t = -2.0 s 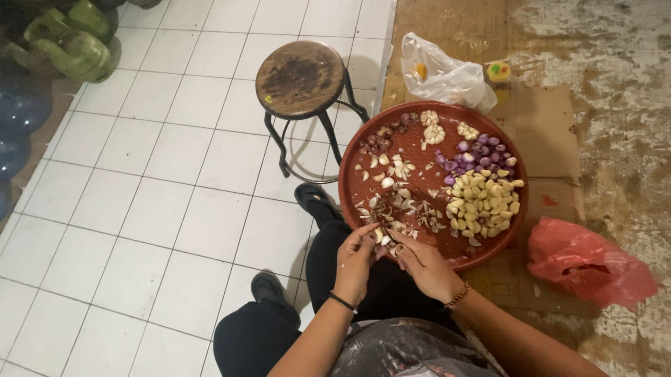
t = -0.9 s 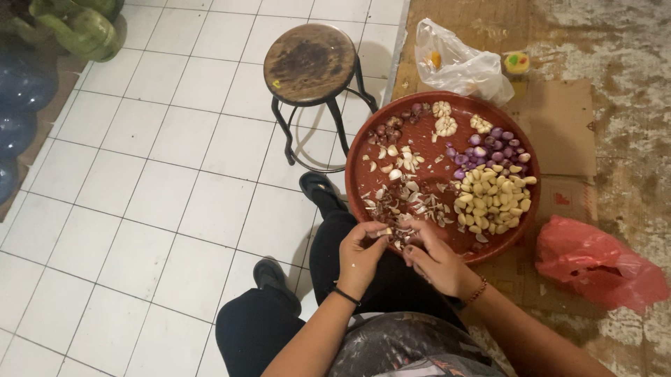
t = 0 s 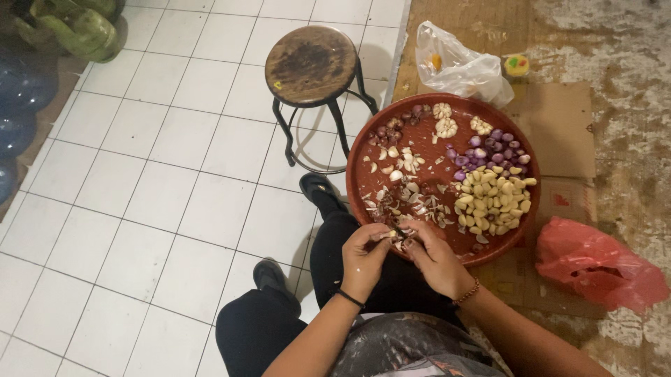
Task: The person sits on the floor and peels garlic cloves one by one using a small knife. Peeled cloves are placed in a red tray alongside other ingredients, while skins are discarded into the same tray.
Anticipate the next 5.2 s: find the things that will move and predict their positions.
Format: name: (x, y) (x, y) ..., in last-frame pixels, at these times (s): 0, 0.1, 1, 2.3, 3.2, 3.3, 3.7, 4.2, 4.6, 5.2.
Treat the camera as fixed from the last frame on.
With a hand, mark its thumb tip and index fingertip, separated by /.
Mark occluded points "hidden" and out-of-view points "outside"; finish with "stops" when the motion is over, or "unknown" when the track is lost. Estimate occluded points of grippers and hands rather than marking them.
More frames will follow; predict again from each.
small knife with black and blue handle: (417, 247) (418, 246) (412, 252) (409, 249) (410, 248) (410, 248) (407, 248) (413, 260) stops

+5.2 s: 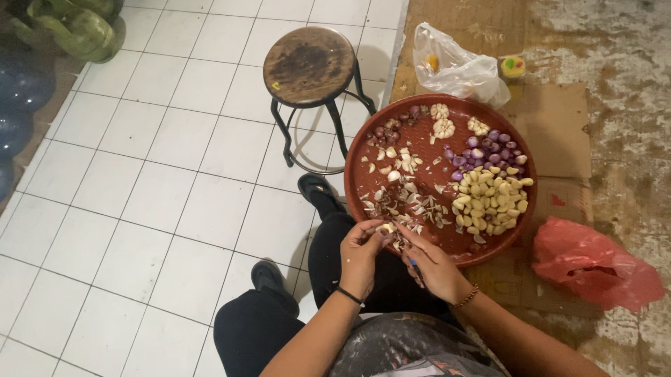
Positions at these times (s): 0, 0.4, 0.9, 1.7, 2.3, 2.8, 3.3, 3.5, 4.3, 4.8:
small knife with black and blue handle: (412, 261) (422, 262) (450, 269) (447, 228) (441, 231) stops
garlic clove: (387, 228) (390, 234) (386, 235) (383, 248) (394, 247) (502, 173) hidden hidden hidden hidden
garlic clove: hidden hidden hidden hidden hidden hidden (401, 161) (396, 162) (370, 235) (353, 257)
left hand: (383, 232)/(383, 222) (387, 236)/(389, 225) (384, 238)/(385, 228) (374, 246)/(381, 243) (360, 266)/(367, 257) (383, 260)/(387, 239) (383, 252)/(386, 232) (383, 251)/(386, 233) (363, 238)/(364, 227) (348, 253)/(350, 247)
right hand: (411, 250)/(399, 226) (417, 244)/(406, 221) (434, 233)/(433, 210) (426, 237)/(428, 208) (397, 252)/(392, 248) (501, 180)/(502, 170) (399, 178)/(395, 171) (394, 179)/(390, 170) (377, 225)/(370, 224) (369, 242)/(365, 241)

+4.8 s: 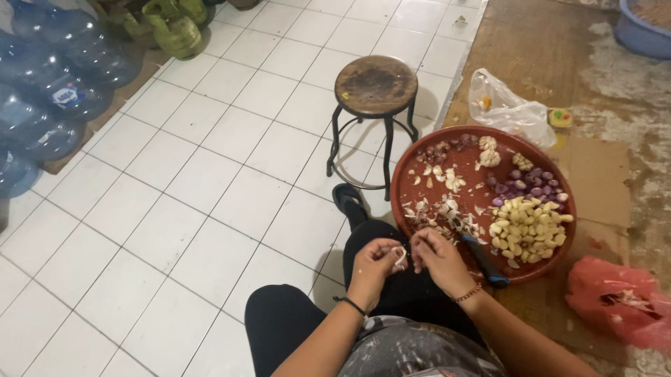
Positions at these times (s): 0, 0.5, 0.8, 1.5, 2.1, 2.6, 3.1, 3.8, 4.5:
small knife with black and blue handle: (477, 252) (477, 252) (477, 252) (472, 240) (485, 283) (488, 282) (467, 269) (459, 277) (456, 266)
garlic clove: (401, 254) (401, 253) (403, 254) (387, 245) (406, 243) (423, 248) (431, 243) stops
left hand: (397, 250)/(398, 246) (400, 257)/(402, 248) (402, 256)/(404, 249) (391, 246)/(396, 236) (410, 248)/(419, 243) (427, 254)/(430, 245) (432, 247)/(434, 239) (428, 251)/(428, 243) (428, 248)/(428, 242)
right hand: (416, 246)/(411, 245) (405, 245)/(402, 259) (408, 242)/(403, 257) (468, 243)/(469, 220) (469, 258)/(460, 242) (464, 260)/(457, 241) (452, 264)/(446, 243) (457, 280)/(452, 249) (448, 264)/(439, 248)

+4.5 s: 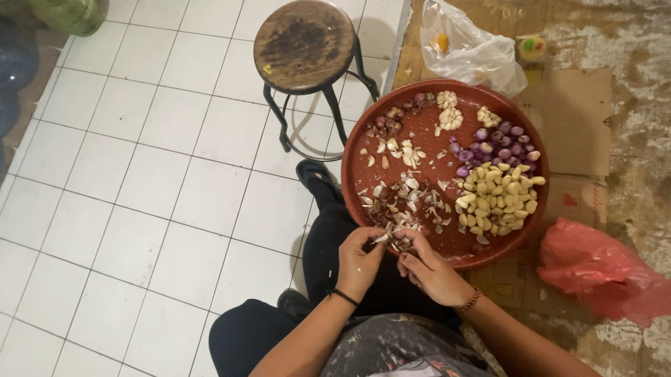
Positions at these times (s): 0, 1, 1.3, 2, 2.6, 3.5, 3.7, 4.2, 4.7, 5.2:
small knife with black and blue handle: (413, 258) (409, 251) (405, 244) (428, 266) (422, 253) (413, 255) (410, 252) (397, 254) (421, 255) (435, 245)
garlic clove: (382, 239) (383, 242) (383, 239) (387, 236) (396, 241) (386, 237) (387, 235) (378, 235) stops
left hand: (382, 241)/(382, 233) (386, 241)/(386, 237) (384, 240)/(384, 233) (391, 239)/(391, 232) (397, 245)/(398, 238) (393, 245)/(394, 224) (393, 245)/(396, 221) (387, 240)/(388, 224) (383, 242)/(387, 223) (375, 238)/(381, 223)
right hand: (405, 256)/(395, 236) (401, 253)/(396, 235) (400, 249)/(398, 231) (412, 252)/(403, 231) (412, 246)/(405, 226) (411, 261)/(397, 234) (411, 262)/(398, 232) (401, 257)/(391, 231) (417, 239)/(406, 211) (426, 235)/(424, 214)

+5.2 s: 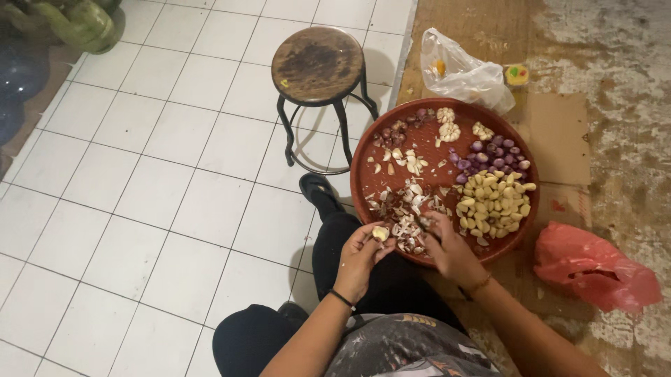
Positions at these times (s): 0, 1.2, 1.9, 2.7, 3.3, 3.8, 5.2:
small knife with black and blue handle: (435, 243) (411, 251) (414, 255) (414, 253) (408, 248) stops
left hand: (379, 238)/(384, 225) (385, 235)/(390, 225) (388, 237)/(392, 227) (387, 236)/(391, 227) (390, 236)/(392, 227) (387, 235)/(391, 226) (392, 238)/(393, 234)
right hand: (425, 237)/(422, 219) (408, 260)/(400, 227) (409, 259)/(399, 226) (410, 258)/(399, 222) (412, 256)/(400, 228) (414, 253)/(403, 226) (411, 247)/(404, 221)

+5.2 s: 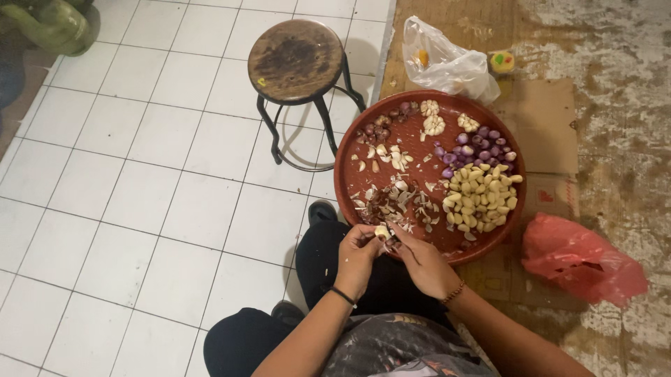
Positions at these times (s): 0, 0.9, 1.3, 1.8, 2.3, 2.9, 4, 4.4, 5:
small knife with black and blue handle: (401, 243) (436, 251) (428, 240) (407, 260) (405, 260) (426, 253) (417, 261) (428, 254) (409, 255)
left hand: (380, 237)/(381, 233) (378, 236)/(379, 222) (369, 234)/(368, 222) (377, 237)/(374, 221) (378, 240)/(374, 221) (374, 235)/(377, 219) (378, 233)/(383, 219) (368, 230)/(372, 218) (379, 238)/(379, 228)
right hand: (400, 245)/(391, 219) (419, 237)/(412, 213) (415, 236)/(407, 209) (395, 253)/(382, 219) (395, 249)/(380, 221) (414, 235)/(403, 206) (406, 242)/(392, 220) (416, 233)/(408, 209) (399, 249)/(387, 218)

